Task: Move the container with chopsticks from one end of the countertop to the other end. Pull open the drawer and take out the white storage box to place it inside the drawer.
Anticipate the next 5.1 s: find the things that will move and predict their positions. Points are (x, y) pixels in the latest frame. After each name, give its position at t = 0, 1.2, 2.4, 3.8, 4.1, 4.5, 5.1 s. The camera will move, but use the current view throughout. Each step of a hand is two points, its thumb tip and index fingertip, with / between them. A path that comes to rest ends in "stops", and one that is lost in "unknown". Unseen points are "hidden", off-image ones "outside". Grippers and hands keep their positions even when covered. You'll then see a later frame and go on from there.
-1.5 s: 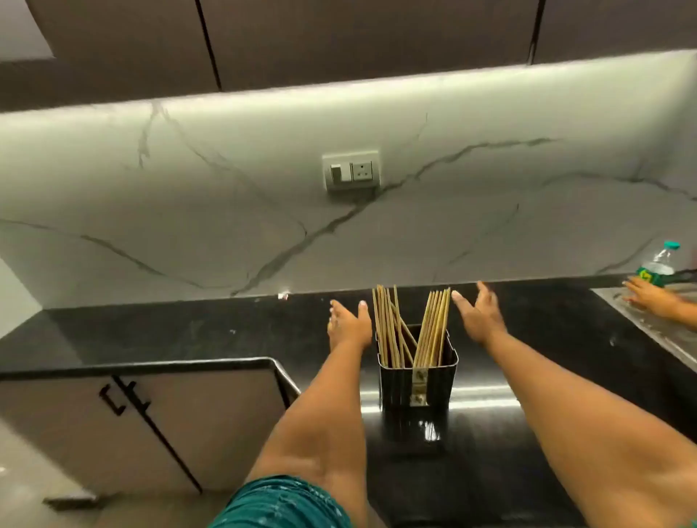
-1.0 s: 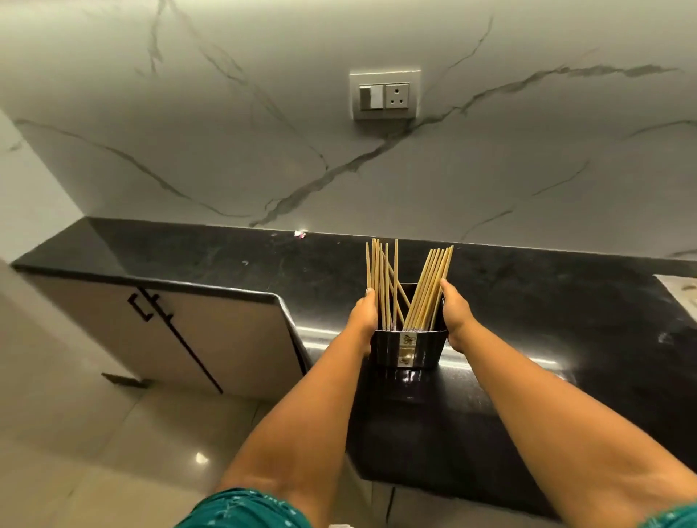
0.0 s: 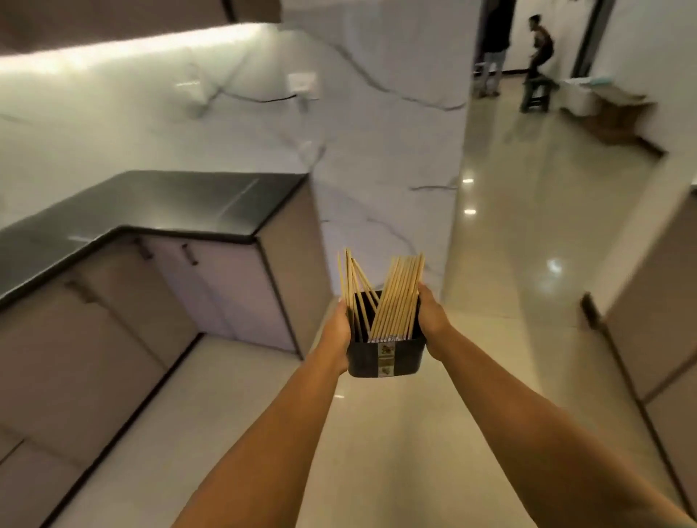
black chopstick container: (386, 348) outside outside stops
left hand: (332, 301)/(359, 310) outside outside outside outside outside outside
right hand: (407, 282)/(383, 300) outside outside outside outside outside outside

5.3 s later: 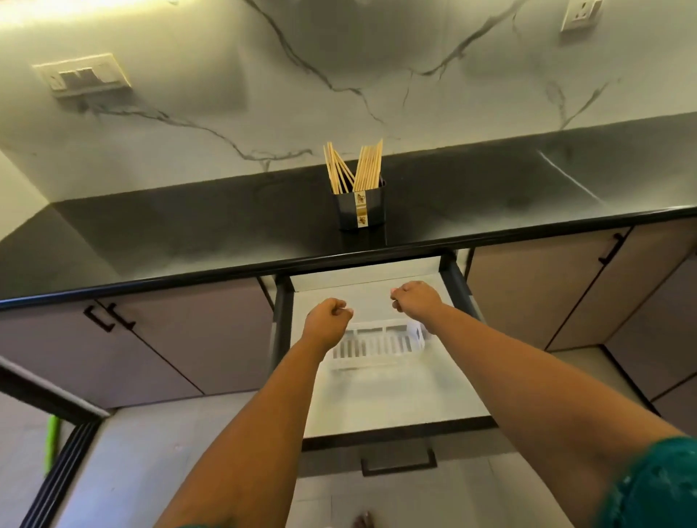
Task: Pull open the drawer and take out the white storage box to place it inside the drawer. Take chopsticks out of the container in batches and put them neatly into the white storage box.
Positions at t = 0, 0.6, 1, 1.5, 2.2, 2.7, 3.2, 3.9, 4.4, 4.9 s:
bunch of wooden chopsticks with blue-patterned ends: hidden hidden hidden hidden (379, 167) (352, 111) (349, 239) (373, 323) (368, 356) (365, 352)
left hand: (349, 309)/(345, 304) (333, 345)/(326, 346) (337, 310)/(313, 293) (348, 159)/(342, 150) (354, 171)/(352, 159) (356, 125)/(359, 122) (352, 230)/(352, 232) (328, 313)/(331, 315) (330, 350)/(331, 348) (330, 342)/(323, 338)
right hand: (394, 291)/(394, 298) (415, 325)/(422, 331) (409, 287)/(421, 271) (369, 163)/(380, 158) (376, 152)/(379, 156) (339, 93)/(338, 98) (405, 241)/(392, 256) (372, 326)/(379, 316) (369, 347)/(378, 341) (362, 334)/(368, 334)

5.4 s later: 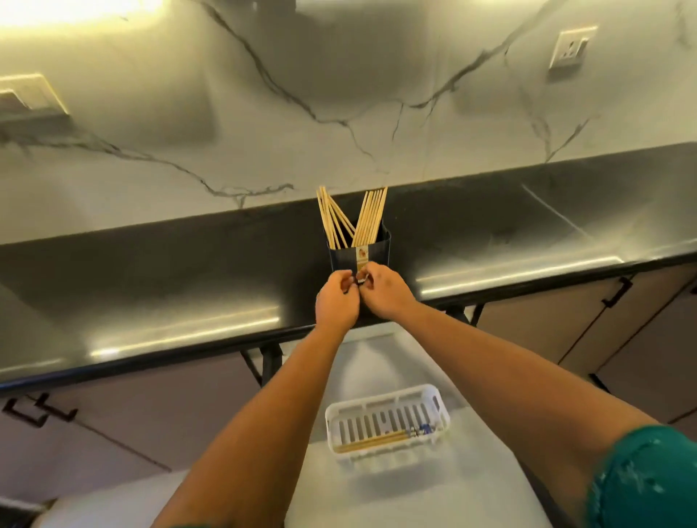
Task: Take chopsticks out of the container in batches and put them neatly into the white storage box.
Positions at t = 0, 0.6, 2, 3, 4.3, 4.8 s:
bunch of wooden chopsticks with blue-patterned ends: hidden (374, 220) (332, 308) (380, 422) hidden hidden
left hand: (354, 285)/(352, 274) (350, 219)/(347, 213) (337, 303)/(341, 300) (317, 421)/(317, 420) (360, 250)/(357, 248) (345, 226)/(337, 217)
right hand: (361, 285)/(360, 281) (374, 211)/(380, 215) (418, 291)/(405, 304) (389, 433)/(390, 412) (357, 253)/(361, 254) (369, 213)/(381, 218)

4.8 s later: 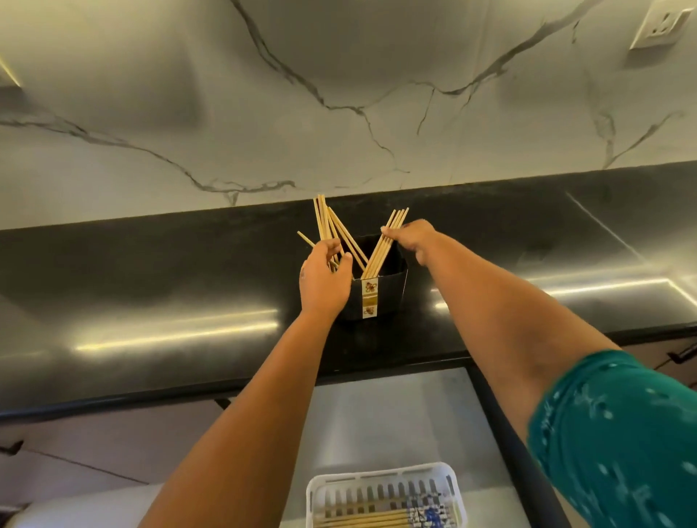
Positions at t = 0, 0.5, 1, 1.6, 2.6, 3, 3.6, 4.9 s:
bunch of wooden chopsticks with blue-patterned ends: (384, 245) (388, 229) (374, 293) (337, 422) (390, 491) (379, 499) (380, 496) hidden
left hand: (346, 254)/(338, 240) (350, 250)/(341, 237) (383, 281)/(392, 278) (345, 419)/(347, 406) (299, 495)/(298, 486) (325, 510)/(326, 499) (320, 512)/(318, 497) (311, 507)/(308, 503)
right hand: (381, 231)/(397, 237) (385, 196)/(378, 199) (344, 231)/(334, 232) (456, 405)/(418, 397) (410, 498)/(403, 474) (408, 500)/(396, 477) (381, 510)/(388, 487) outside/(374, 522)

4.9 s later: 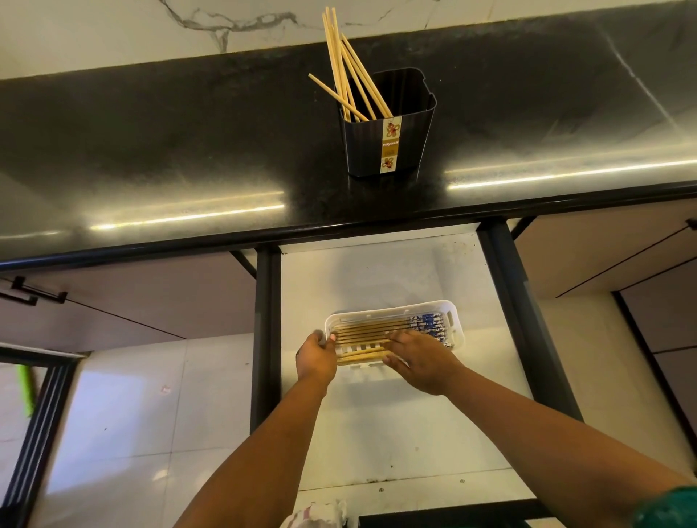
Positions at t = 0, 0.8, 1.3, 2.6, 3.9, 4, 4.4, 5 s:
bunch of wooden chopsticks with blue-patterned ends: hidden hidden hidden (352, 76) (344, 70) (345, 70) (349, 82) (348, 90)
left hand: (330, 337)/(327, 336) (333, 345)/(334, 341) (331, 343)/(331, 337) (329, 98)/(315, 85) (354, 102)/(356, 84) (355, 101)/(357, 88) (354, 117)/(349, 94) (360, 114)/(348, 95)
right hand: (386, 358)/(383, 348) (446, 315)/(446, 313) (468, 319)/(458, 333) (369, 100)/(375, 96) (368, 117)/(363, 102) (368, 116)/(365, 105) (375, 111)/(374, 103) (371, 112)/(364, 104)

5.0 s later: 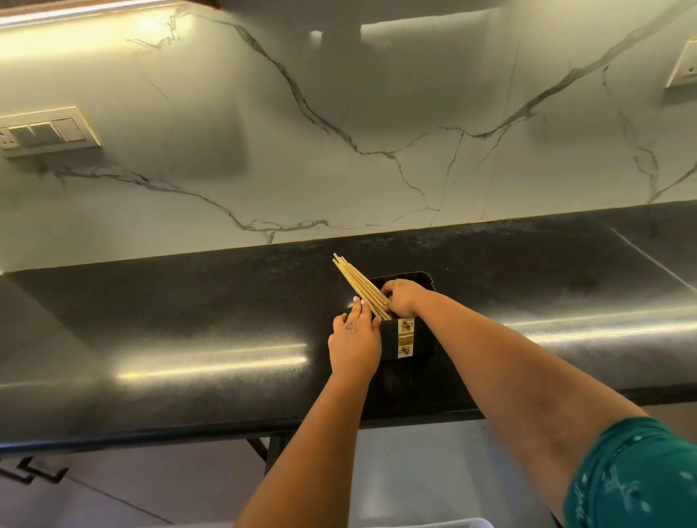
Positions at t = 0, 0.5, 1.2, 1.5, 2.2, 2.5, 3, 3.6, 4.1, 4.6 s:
bunch of wooden chopsticks with blue-patterned ends: (366, 290) (365, 290) (413, 224) (390, 371) (353, 490) outside outside outside outside outside
left hand: (376, 316)/(366, 297) (374, 314)/(367, 296) (352, 295)/(344, 274) (392, 337)/(388, 320) (331, 474)/(336, 449) (405, 520)/(407, 486) outside/(449, 527) outside outside outside
right hand: (386, 307)/(380, 299) (385, 312)/(382, 302) (409, 232)/(407, 224) (383, 373)/(366, 353) (525, 489)/(491, 465) (588, 507)/(529, 476) (591, 523)/(536, 483) outside outside outside

